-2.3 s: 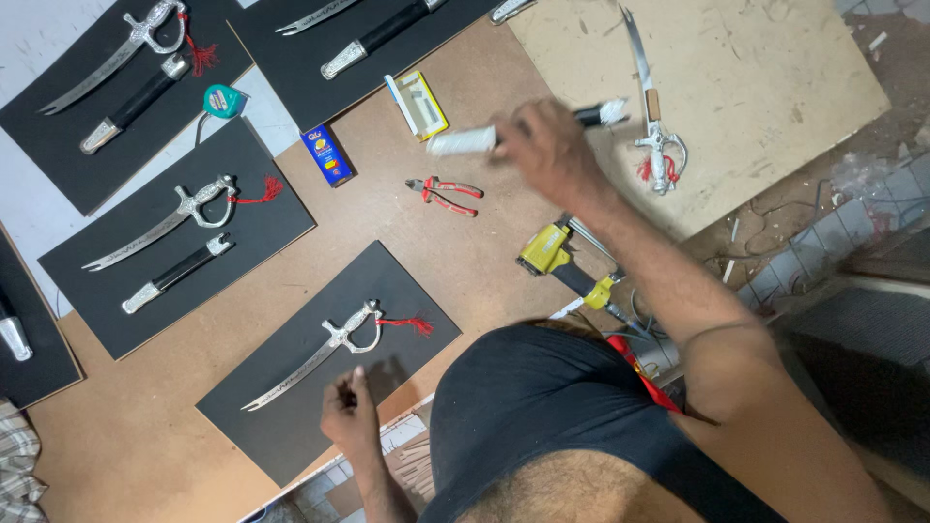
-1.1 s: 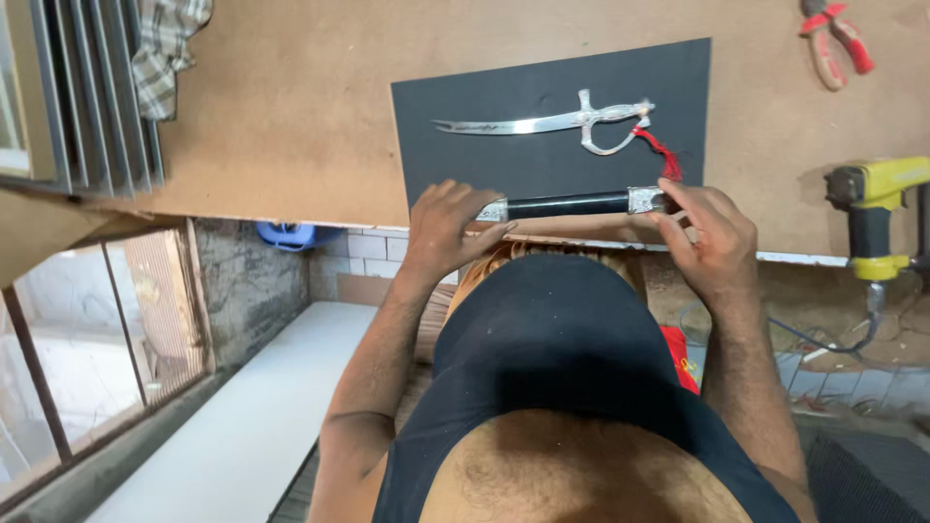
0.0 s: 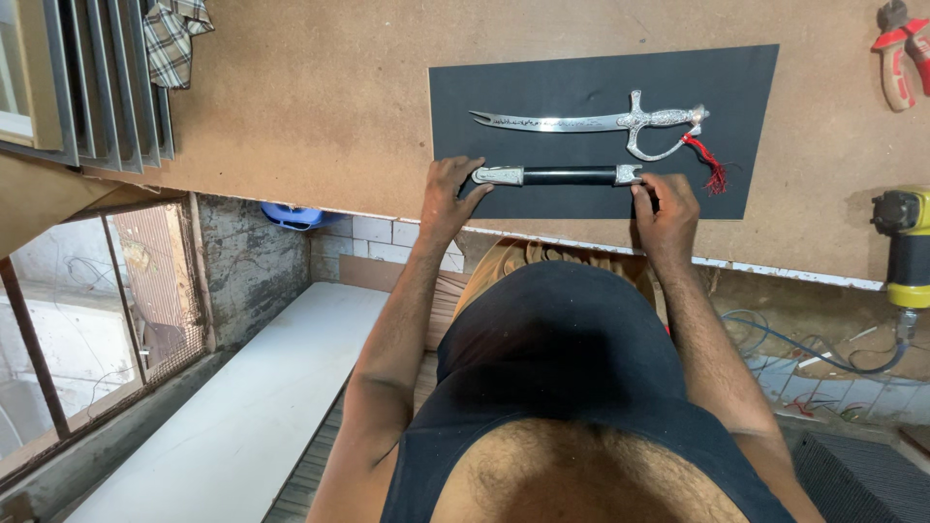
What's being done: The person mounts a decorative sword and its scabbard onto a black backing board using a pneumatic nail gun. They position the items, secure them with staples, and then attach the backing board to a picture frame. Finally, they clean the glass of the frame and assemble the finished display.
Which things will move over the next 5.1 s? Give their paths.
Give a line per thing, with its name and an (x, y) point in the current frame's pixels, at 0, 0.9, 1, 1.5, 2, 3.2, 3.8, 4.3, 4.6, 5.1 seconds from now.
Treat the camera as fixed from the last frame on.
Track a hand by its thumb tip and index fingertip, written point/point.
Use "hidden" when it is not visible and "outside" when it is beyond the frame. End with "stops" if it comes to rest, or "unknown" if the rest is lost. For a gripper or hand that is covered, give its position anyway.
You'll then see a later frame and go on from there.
black scabbard with silver ends: (559, 176) (559, 177) (558, 176) (557, 190) (576, 231) (584, 255) (566, 259) (574, 254) (570, 262) (553, 164)
left hand: (494, 192)/(484, 162) (496, 193)/(489, 170) (496, 192)/(489, 170) (509, 199)/(508, 176) (541, 216)/(533, 216) (545, 260)/(532, 247) (529, 267)/(524, 255) (533, 255)/(526, 247) (540, 256)/(525, 250) (535, 192)/(514, 162)
right hand: (637, 188)/(641, 179) (636, 186)/(640, 177) (636, 186)/(641, 178) (626, 198)/(634, 187) (605, 237)/(627, 237) (603, 243)/(646, 251) (604, 236)/(632, 260) (610, 272)/(620, 253) (608, 276)/(621, 258) (587, 178)/(608, 141)

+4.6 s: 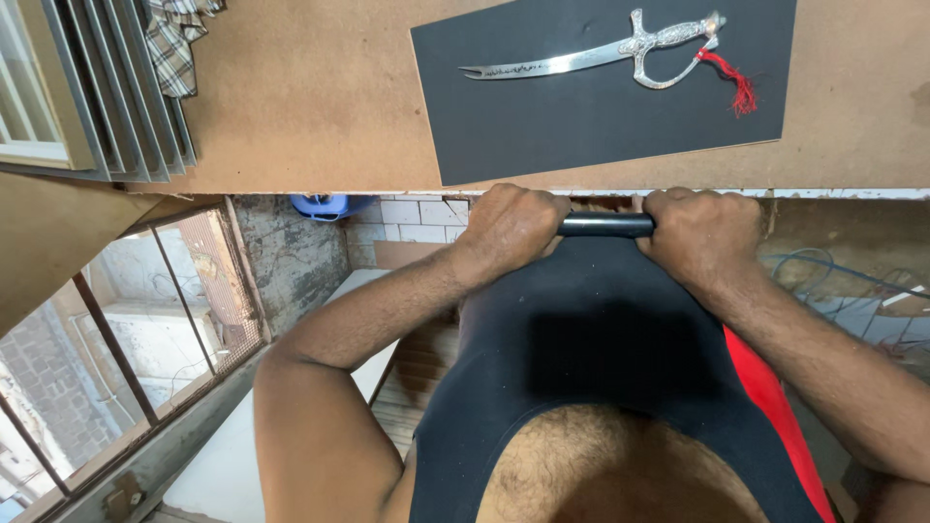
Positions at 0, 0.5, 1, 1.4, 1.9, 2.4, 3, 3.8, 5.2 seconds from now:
black scabbard with silver ends: (597, 225) (570, 116) (565, 101) (568, 103) (566, 105) (561, 104) (560, 95) (558, 118) (537, 79)
silver sword with red tassel: (599, 55) (599, 55) (599, 55) (599, 55) (599, 55) (599, 55) (581, 25) (562, 58) (559, 17)
black backing board: (604, 81) (604, 81) (604, 81) (604, 81) (604, 81) (604, 81) (573, 36) (568, 67) (592, 45)
yellow pneumatic nail gun: outside outside outside outside outside outside outside outside (879, 13)
left hand: (563, 222)/(546, 218) (554, 151)/(527, 121) (512, 136)/(494, 99) (503, 130)/(487, 102) (500, 133)/(488, 106) (495, 143)/(457, 93) (445, 138)/(419, 112) (503, 158)/(462, 128) (526, 145)/(535, 67)
right hand: (643, 235)/(656, 214) (611, 127)/(630, 80) (634, 108)/(662, 73) (651, 103)/(662, 89) (650, 105)/(659, 93) (664, 106)/(685, 74) (731, 78)/(770, 38) (715, 86)/(733, 52) (841, 88)/(874, 46)

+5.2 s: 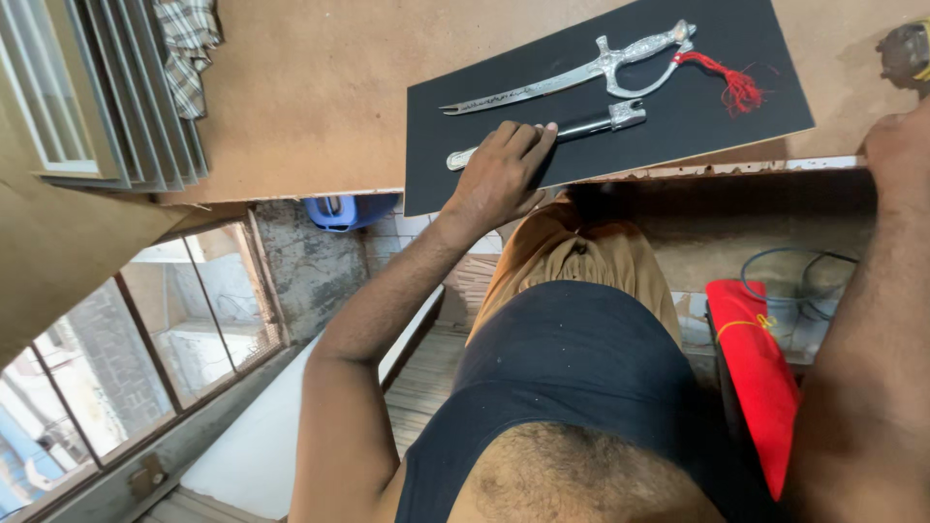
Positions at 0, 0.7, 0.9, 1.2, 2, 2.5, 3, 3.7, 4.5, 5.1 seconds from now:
black scabbard with silver ends: (549, 135) (595, 83) (598, 80) (603, 73) (601, 63) (601, 59) (607, 58) (605, 132) (694, 139) (723, 140)
silver sword with red tassel: (570, 78) (618, 30) (625, 25) (632, 21) (622, 18) (619, 17) (625, 14) (628, 62) (722, 99) (740, 106)
black backing board: (603, 102) (672, 69) (671, 66) (670, 61) (671, 47) (668, 41) (667, 38) (649, 78) (760, 118) (791, 120)
yellow pneumatic nail gun: (908, 58) (740, 182) (699, 174) (693, 160) (661, 165) (649, 166) (634, 169) (766, 279) (729, 241) (680, 238)
left hand: (541, 194)/(547, 126) (542, 154)/(569, 70) (540, 156)/(570, 70) (547, 150)/(573, 67) (540, 144)/(570, 59) (544, 140)/(571, 55) (552, 134)/(578, 50) (601, 175)/(617, 129) (605, 211)/(634, 144) (618, 222)/(647, 153)
right hand: (875, 128)/(908, 87) (724, 180)/(729, 176) (686, 172)/(687, 159) (682, 156)/(658, 168) (655, 159)/(651, 156) (649, 151)/(641, 158) (634, 153)/(628, 156) (795, 283)/(781, 270) (745, 227)/(741, 220) (683, 223)/(674, 226)

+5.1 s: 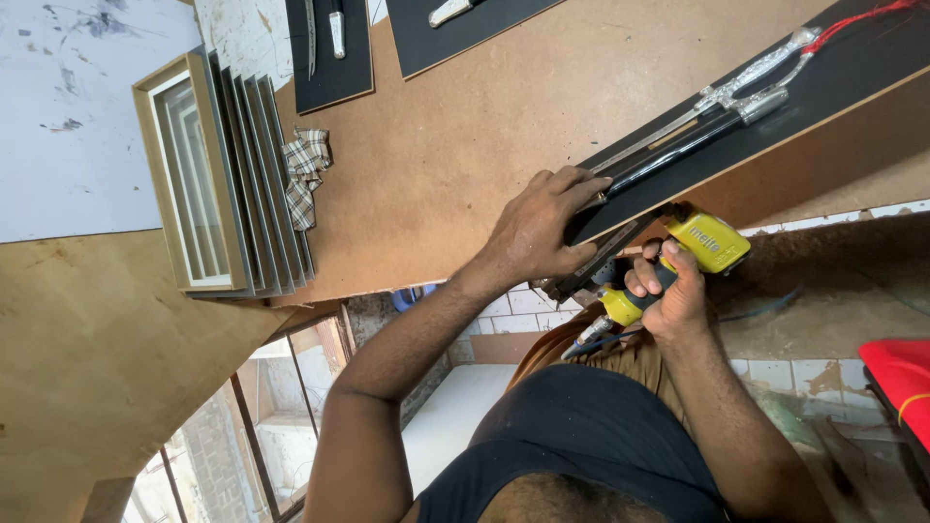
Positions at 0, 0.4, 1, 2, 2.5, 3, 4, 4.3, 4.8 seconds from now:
black scabbard with silver ends: (671, 157) (667, 161) (673, 163) (593, 216) (572, 244) (543, 260) outside outside outside
silver sword with red tassel: (677, 123) (663, 123) (665, 132) (568, 184) (522, 243) (463, 272) hidden hidden hidden
black backing board: (727, 128) (713, 134) (721, 137) (626, 173) (605, 208) (571, 222) outside outside outside
yellow pneumatic nail gun: (666, 261) (658, 269) (629, 279) outside outside (855, 139) stops
left hand: (587, 249)/(602, 179) (593, 246)/(603, 179) (596, 243)/(610, 179) (589, 255)/(568, 207) (578, 250)/(572, 232) (465, 256)/(437, 248) (705, 117)/(594, 36) unknown
right hand: (670, 247)/(664, 252) (659, 252)/(654, 253) (633, 262)/(626, 260) outside (854, 223)/(857, 178) (707, 239)/(745, 214) outside outside outside

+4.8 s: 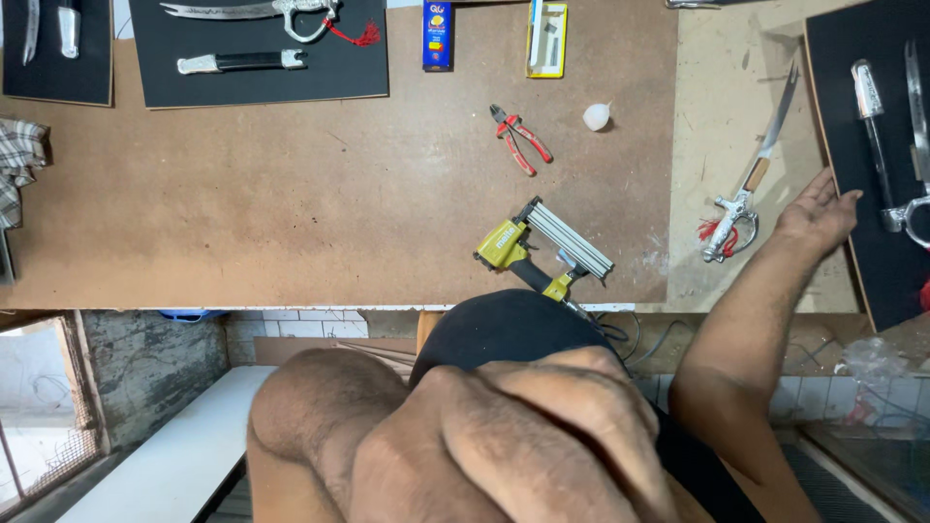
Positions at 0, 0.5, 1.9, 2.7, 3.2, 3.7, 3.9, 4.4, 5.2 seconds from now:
black scabbard with silver ends: (876, 145) (906, 91) stops
silver sword with red tassel: (918, 138) (910, 157) stops
yellow pneumatic nail gun: (535, 254) (535, 254) (535, 254) (535, 254) (663, 238) (704, 226) (664, 206) stops
black backing board: hidden hidden hidden (581, 1) (471, 217) (499, 210) (508, 209) (499, 205) (452, 191)
left hand: (487, 369)/(484, 389) (711, 173)/(708, 173) unknown
right hand: (874, 185)/(856, 163) (773, 108)/(770, 108) (734, 70)/(740, 84) (715, 127)/(720, 133) (610, 258)/(645, 229) (652, 234)/(701, 204) (572, 231)/(607, 194) (541, 223)/(578, 179) (766, 121)/(813, 105)

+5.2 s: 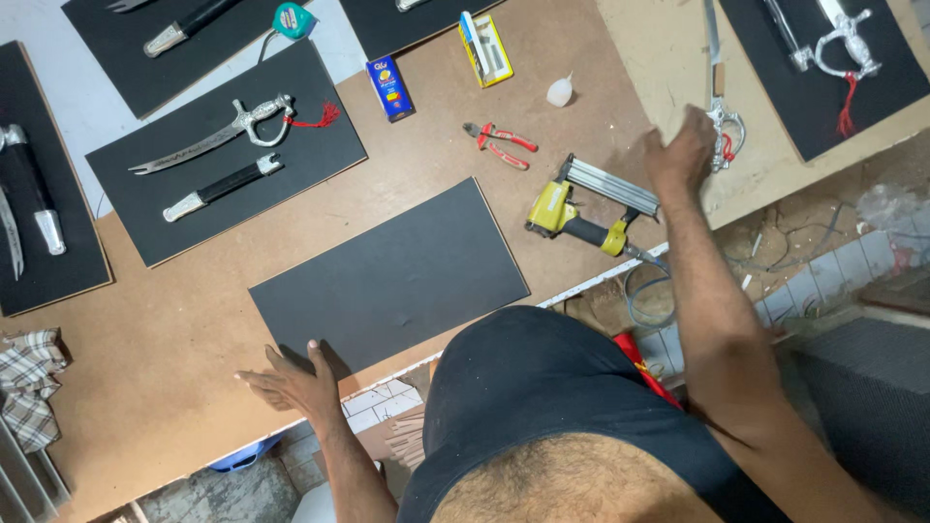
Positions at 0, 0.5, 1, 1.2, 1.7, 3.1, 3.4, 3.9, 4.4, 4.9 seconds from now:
black backing board: (389, 280) (389, 280) (389, 280) (389, 280) (389, 280) (389, 280) (389, 280) (389, 280) (389, 280) (479, 229)
silver sword with red tassel: (716, 80) (694, 151) (488, 223) (455, 265) (412, 292) (460, 252) (460, 254) (460, 256) (461, 258) (468, 255)
left hand: (315, 345)/(265, 349) (365, 324)/(331, 313) (447, 293)/(443, 242) (395, 271)/(408, 240) (347, 287)/(376, 285) (396, 279)/(368, 266) (398, 290)/(380, 274) (395, 292)/(381, 281) (398, 296)/(378, 281) (357, 312)/(338, 301)
right hand: (650, 135)/(687, 112) (685, 158)/(691, 152) (494, 205)/(501, 190) (443, 259)/(450, 247) (447, 276)/(454, 266) (559, 239)/(566, 227) (561, 244)/(565, 235) (561, 242)/(564, 236) (563, 243)/(570, 225) (608, 251)/(615, 235)

